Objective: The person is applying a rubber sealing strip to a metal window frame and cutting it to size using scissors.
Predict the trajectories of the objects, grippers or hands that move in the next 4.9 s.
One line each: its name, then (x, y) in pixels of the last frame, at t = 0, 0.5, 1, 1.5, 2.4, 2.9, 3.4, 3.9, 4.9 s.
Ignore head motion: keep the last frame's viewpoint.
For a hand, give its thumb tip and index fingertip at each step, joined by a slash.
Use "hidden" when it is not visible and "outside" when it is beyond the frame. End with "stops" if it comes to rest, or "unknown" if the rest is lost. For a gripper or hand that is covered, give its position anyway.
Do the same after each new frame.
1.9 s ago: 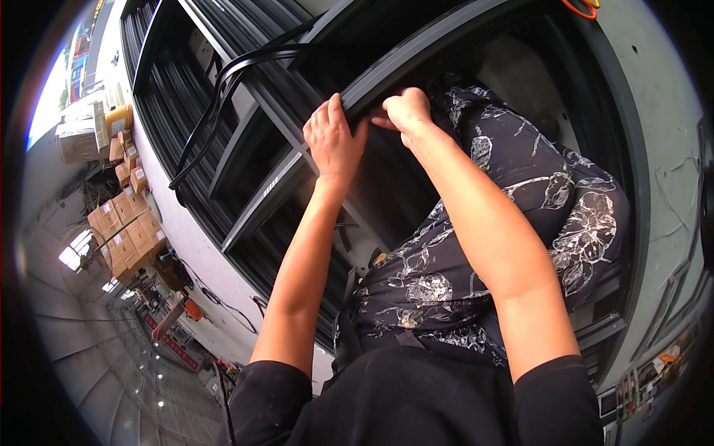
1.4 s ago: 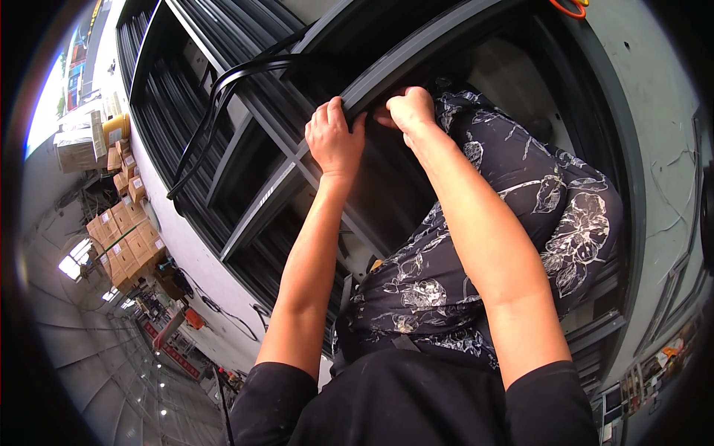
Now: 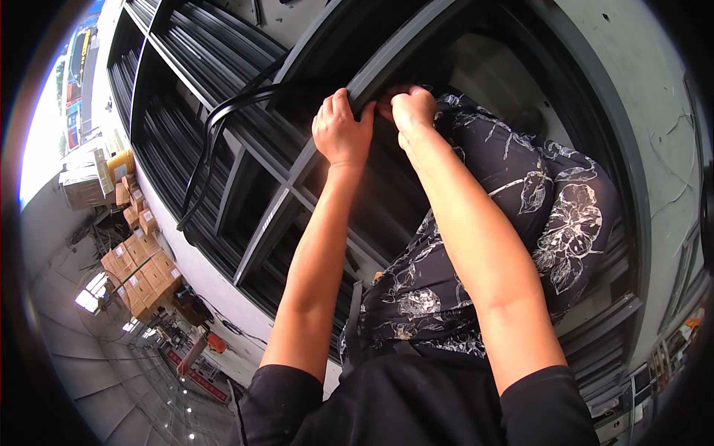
left hand: (372, 104)/(344, 91) (379, 95)/(350, 81) (387, 87)/(356, 75) (374, 100)/(349, 83) (362, 121)/(339, 88) (379, 103)/(360, 70) (382, 92)/(363, 63) (393, 81)/(375, 47) (326, 173)/(306, 146)
right hand: (397, 104)/(387, 93) (404, 98)/(396, 88) (404, 94)/(395, 86) (404, 98)/(397, 90) (393, 102)/(389, 96) (408, 76)/(402, 70) (503, 58)/(491, 53) (450, 90)/(453, 91) (447, 90)/(453, 88)

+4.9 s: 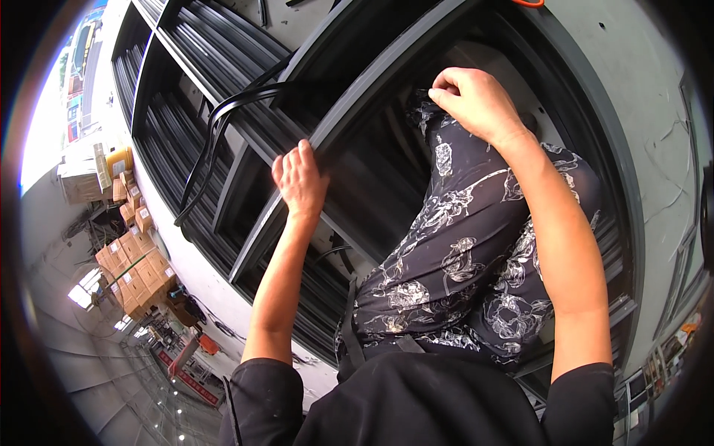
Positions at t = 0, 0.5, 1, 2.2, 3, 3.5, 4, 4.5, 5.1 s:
scissors with orange and yellow handles: (528, 2) (528, 2) (528, 2) (528, 2) (528, 2) (528, 2) outside (577, 63) (543, 338)
left hand: (320, 172)/(302, 146) (320, 163)/(300, 150) (321, 158)/(300, 147) (325, 198)/(312, 182) (300, 171)/(292, 150) (310, 171)/(296, 146) (333, 165)/(316, 145) (324, 161)/(305, 147) (295, 156)/(280, 137)
right hand: (436, 91)/(442, 90) (436, 92)/(442, 90) (435, 94)/(442, 91) (453, 92)/(459, 90) (439, 94)/(443, 90) (446, 92)/(453, 91) outside (591, 90)/(597, 79) (535, 336)/(539, 339)

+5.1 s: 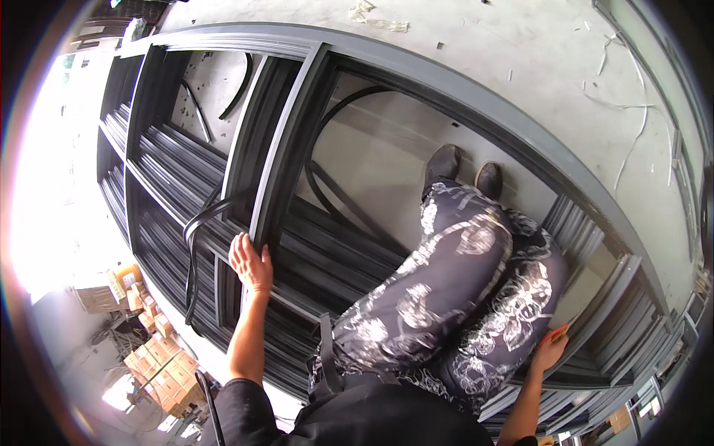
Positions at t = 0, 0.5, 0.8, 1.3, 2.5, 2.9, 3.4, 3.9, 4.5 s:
scissors with orange and yellow handles: (560, 331) hidden hidden hidden (531, 381) (565, 399) (520, 388) (554, 372) (521, 374)
short black rubber sealing strip: (348, 204) (348, 204) (371, 194) (402, 146) (650, 338) (636, 387) (634, 375) (622, 370) (621, 359)
left hand: (263, 246)/(246, 234) (341, 209)/(340, 212) (359, 204)/(354, 207) (365, 164)/(359, 155) (678, 346)/(672, 340) (630, 351)/(622, 359) (620, 329)/(622, 317) (597, 315)/(599, 302) (591, 307)/(593, 294)
right hand: (553, 332)/(560, 333) (491, 370)/(498, 372) (479, 371)/(485, 374) (465, 340)/(472, 344) (520, 381)/(521, 385) (557, 384)/(551, 386) (511, 375)/(505, 378) (547, 359)/(539, 359) (509, 373)/(514, 378)

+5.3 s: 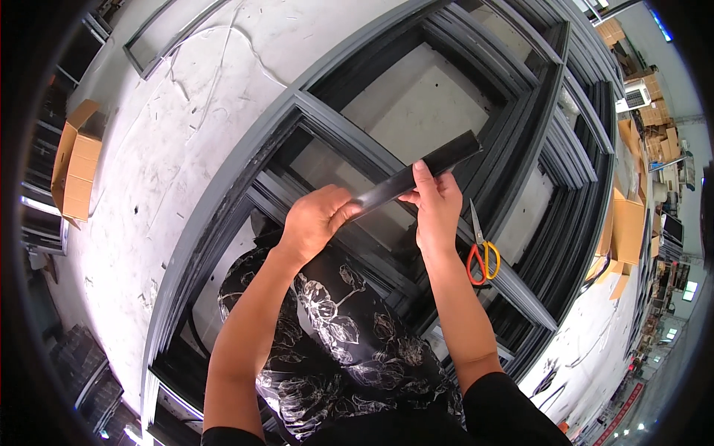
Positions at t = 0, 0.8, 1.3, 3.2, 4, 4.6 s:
short black rubber sealing strip: (374, 197) (359, 228) (332, 181) (383, 300) (422, 308) (457, 202)
left hand: (356, 209)/(347, 203) (320, 401)/(319, 392) (307, 404)/(306, 397) (172, 180)/(177, 179) (412, 310)/(416, 313) (510, 186)/(498, 192)
right hand: (417, 167)/(415, 171) (376, 215)/(374, 208) (350, 156)/(354, 160) (370, 294)/(373, 302) (395, 307)/(396, 305) (455, 234)/(464, 217)

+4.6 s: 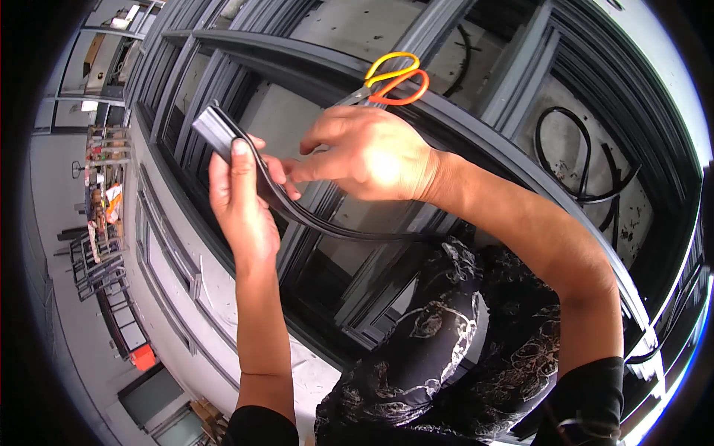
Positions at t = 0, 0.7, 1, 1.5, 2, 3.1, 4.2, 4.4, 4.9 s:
scissors with orange and yellow handles: (385, 83) (412, 103) (506, 281) (481, 394) (476, 406) (502, 379) (453, 168) (439, 161) (434, 154)
short black rubber sealing strip: (277, 198) (322, 209) (383, 266) (446, 356) (445, 379) (434, 311) (383, 117) stops
left hand: (230, 148)/(256, 144) (315, 225)/(328, 238) (367, 279)/(366, 292) (433, 372)/(410, 365) (431, 389)/(404, 392) (419, 326)/(393, 333) (382, 126)/(372, 134) stops
right hand: (329, 172)/(295, 179) (433, 115)/(420, 90) (480, 307)/(489, 269) (459, 419)/(460, 377) (449, 423)/(454, 389) (491, 400)/(481, 369) (433, 177)/(462, 185) (419, 163)/(450, 176) (411, 153)/(438, 170)

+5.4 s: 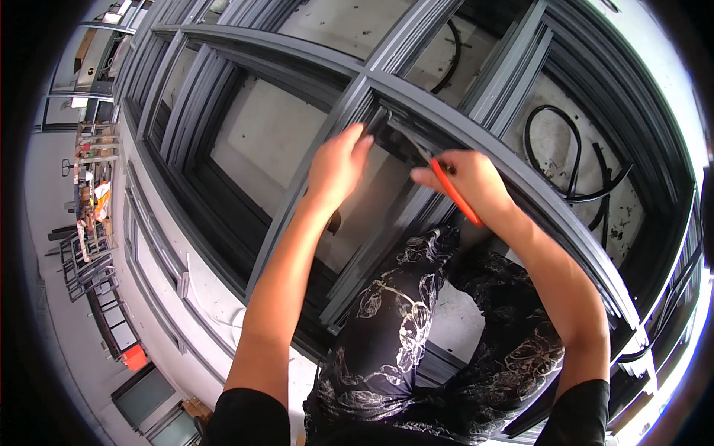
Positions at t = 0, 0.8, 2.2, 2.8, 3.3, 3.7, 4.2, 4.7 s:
scissors with orange and yellow handles: (437, 171) (492, 413) (474, 443) outside outside outside outside (553, 402)
short black rubber sealing strip: (373, 126) (402, 390) outside outside outside outside outside (415, 445)
left hand: (369, 141)/(363, 143) (405, 407)/(381, 395) outside outside outside outside outside outside
right hand: (415, 181)/(443, 183) outside/(489, 400) outside/(465, 435) outside outside outside outside (528, 404)/(551, 398)

